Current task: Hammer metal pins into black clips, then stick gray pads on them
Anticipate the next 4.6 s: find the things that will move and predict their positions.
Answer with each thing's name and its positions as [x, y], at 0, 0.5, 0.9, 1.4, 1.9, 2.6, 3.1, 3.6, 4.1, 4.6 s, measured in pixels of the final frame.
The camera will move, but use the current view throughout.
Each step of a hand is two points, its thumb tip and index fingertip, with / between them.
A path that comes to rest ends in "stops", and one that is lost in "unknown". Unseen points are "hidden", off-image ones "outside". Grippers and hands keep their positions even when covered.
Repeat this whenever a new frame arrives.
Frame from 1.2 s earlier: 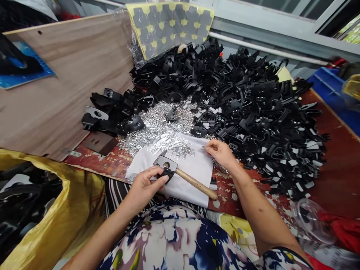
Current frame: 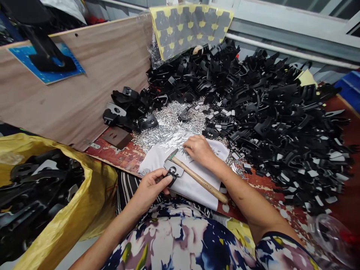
small hammer with green head and wooden handle: [195, 176] [195, 176] [195, 176] [195, 176] [195, 176] [195, 176] [195, 176] [195, 176] [191, 172] [179, 182]
black clip with gray pad: [173, 171] [176, 166] [172, 167] [167, 170] [166, 170] [169, 168] [166, 174] [165, 173] [157, 189] [158, 189]
silver metal pin: hidden hidden hidden hidden hidden [178, 170] [167, 173] [164, 179] hidden hidden
left hand: [174, 177]/[170, 183] [180, 167]/[175, 174] [175, 172]/[171, 176] [174, 175]/[168, 183] [168, 175]/[162, 182] [165, 164]/[165, 173] [165, 164]/[169, 170] [165, 167]/[166, 173] [150, 179]/[154, 178] [154, 175]/[159, 183]
right hand: [186, 146]/[185, 150] [182, 163]/[180, 164] [201, 161]/[195, 163] [181, 184]/[169, 168] [194, 161]/[190, 164] [183, 168]/[182, 168] [171, 169]/[172, 174] [170, 175]/[167, 181] [197, 176]/[200, 177] [199, 189]/[185, 176]

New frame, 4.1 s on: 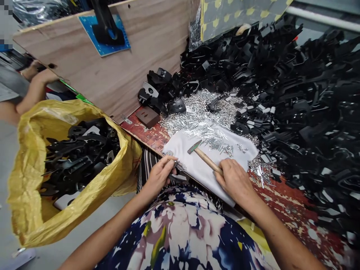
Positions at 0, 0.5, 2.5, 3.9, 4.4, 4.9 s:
small hammer with green head and wooden handle: [213, 164] [204, 171] hidden [218, 160] stops
black plastic clip: hidden hidden [196, 154] [228, 167] [219, 166] [202, 160]
left hand: [175, 161]/[177, 161] [178, 158]/[181, 167] [197, 156]/[193, 155] [233, 173]/[228, 174] [223, 171]/[219, 175] [204, 164]/[199, 167]
right hand: [219, 170]/[221, 171] [221, 182]/[210, 166] [215, 166]/[206, 162] [238, 163]/[232, 159] [221, 173]/[215, 164] [215, 143]/[210, 145]

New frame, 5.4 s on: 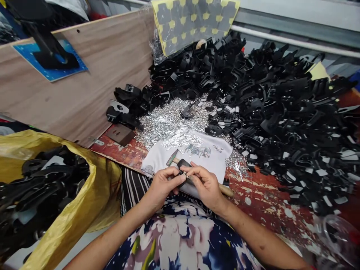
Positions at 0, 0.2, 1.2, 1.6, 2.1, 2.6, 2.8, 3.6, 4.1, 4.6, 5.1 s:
small hammer with green head and wooden handle: [179, 162] [179, 162] [179, 162] [184, 165] [190, 168] [194, 170] [201, 173] [189, 166] [195, 168] stops
black plastic clip: [183, 169] [179, 171] [171, 170] [169, 168] [168, 169] [162, 184] [164, 183] [166, 183] [229, 102] hidden hidden
black plastic clip: [186, 112] [186, 112] [186, 112] [186, 112] [186, 112] [186, 112] [186, 112] [186, 112] [186, 112] [187, 111] [173, 174]
left hand: [187, 177]/[179, 184] [180, 178]/[174, 184] [168, 165]/[172, 170] [164, 165]/[167, 169] [167, 173]/[166, 174] [161, 176]/[164, 178] [161, 175]/[165, 181] [149, 175]/[155, 164] [159, 166]/[164, 164] [160, 166]/[165, 167] [170, 163]/[174, 160]
right hand: [189, 176]/[185, 178] [192, 167]/[186, 167] [173, 170]/[172, 174] [170, 168]/[170, 175] [172, 173]/[169, 179] [202, 178]/[202, 175] [208, 185]/[198, 171] [186, 184]/[181, 170] [227, 115]/[224, 119] [189, 101]/[189, 99] [188, 175]/[181, 176]

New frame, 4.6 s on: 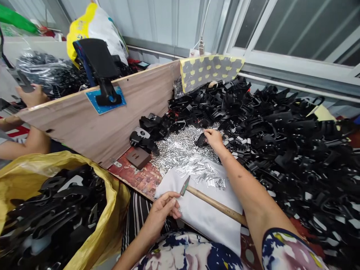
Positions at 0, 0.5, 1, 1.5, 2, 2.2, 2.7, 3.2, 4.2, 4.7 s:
black plastic clip: [201, 140] [191, 209] [205, 218] [203, 221] [197, 213] [203, 210] [217, 206] [214, 209] [213, 207] [224, 215]
small black clip lever: hidden hidden [269, 202] [273, 211] [231, 199] [228, 197] [219, 207] [216, 211] [216, 212] [216, 214]
left hand: [177, 198]/[179, 198] [189, 197]/[191, 192] [205, 212]/[204, 211] [203, 214]/[203, 214] [196, 214]/[196, 210] [204, 219]/[201, 222] [223, 217]/[222, 218] [218, 219]/[218, 219] [219, 218]/[213, 220] [233, 233]/[219, 241]
right hand: [204, 131]/[203, 129] [208, 212]/[200, 213] [277, 211]/[273, 204] [277, 209]/[265, 200] [235, 194]/[239, 197] [224, 197]/[225, 197] [221, 206]/[211, 199] [221, 210]/[210, 200] [234, 199]/[233, 196] [231, 239]/[231, 232]

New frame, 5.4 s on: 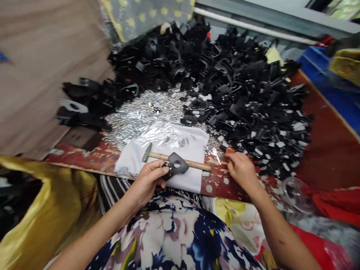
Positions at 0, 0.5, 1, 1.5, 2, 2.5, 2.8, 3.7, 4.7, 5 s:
small hammer with green head and wooden handle: [187, 163] [187, 163] [187, 163] [187, 163] [165, 164] [158, 170] [159, 165] [184, 159] stops
black plastic clip: [176, 165] [153, 163] [151, 163] [140, 172] [140, 181] [140, 182] [134, 186] hidden hidden hidden
black clip with gray pad: hidden hidden hidden hidden hidden hidden hidden hidden [152, 156] [158, 163]
left hand: [170, 168]/[167, 173] [148, 160]/[153, 164] [146, 160]/[150, 163] [141, 178]/[137, 172] [134, 171]/[142, 174] [129, 172]/[141, 173] [115, 173]/[131, 168] [138, 161]/[145, 162] [153, 168]/[155, 170] [160, 175]/[157, 180]
right hand: [229, 161]/[223, 157] [155, 164]/[153, 170] [154, 167]/[149, 172] [152, 168]/[147, 172] [181, 169]/[175, 160] [177, 176]/[164, 165] [171, 169]/[163, 158] [120, 120]/[113, 111] [166, 134]/[161, 134] [155, 156]/[154, 156]

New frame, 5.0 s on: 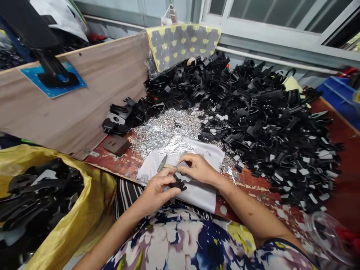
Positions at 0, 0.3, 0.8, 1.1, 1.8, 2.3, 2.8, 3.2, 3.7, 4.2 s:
black clip with gray pad: [180, 176] [184, 191] [186, 182] [184, 181] [190, 184] [189, 179] [200, 181] [213, 177] [208, 177] [206, 174]
small black clip lever: hidden hidden hidden hidden [241, 185] [241, 185] [260, 181] [218, 180] [212, 181] [210, 178]
left hand: [182, 188]/[178, 193] [186, 200]/[179, 205] [178, 177]/[180, 178] [180, 179]/[178, 182] [187, 182]/[183, 182] [186, 179]/[183, 175] [200, 184]/[195, 180] [218, 185]/[216, 185] [210, 183]/[209, 185] [208, 184]/[202, 181]
right hand: [178, 169]/[177, 169] [178, 178]/[182, 182] [247, 170]/[236, 163] [247, 174]/[239, 169] [240, 173]/[240, 173] [247, 184]/[249, 189] [257, 182]/[250, 176] [217, 181]/[210, 175] [209, 186]/[202, 175] [249, 174]/[243, 171]

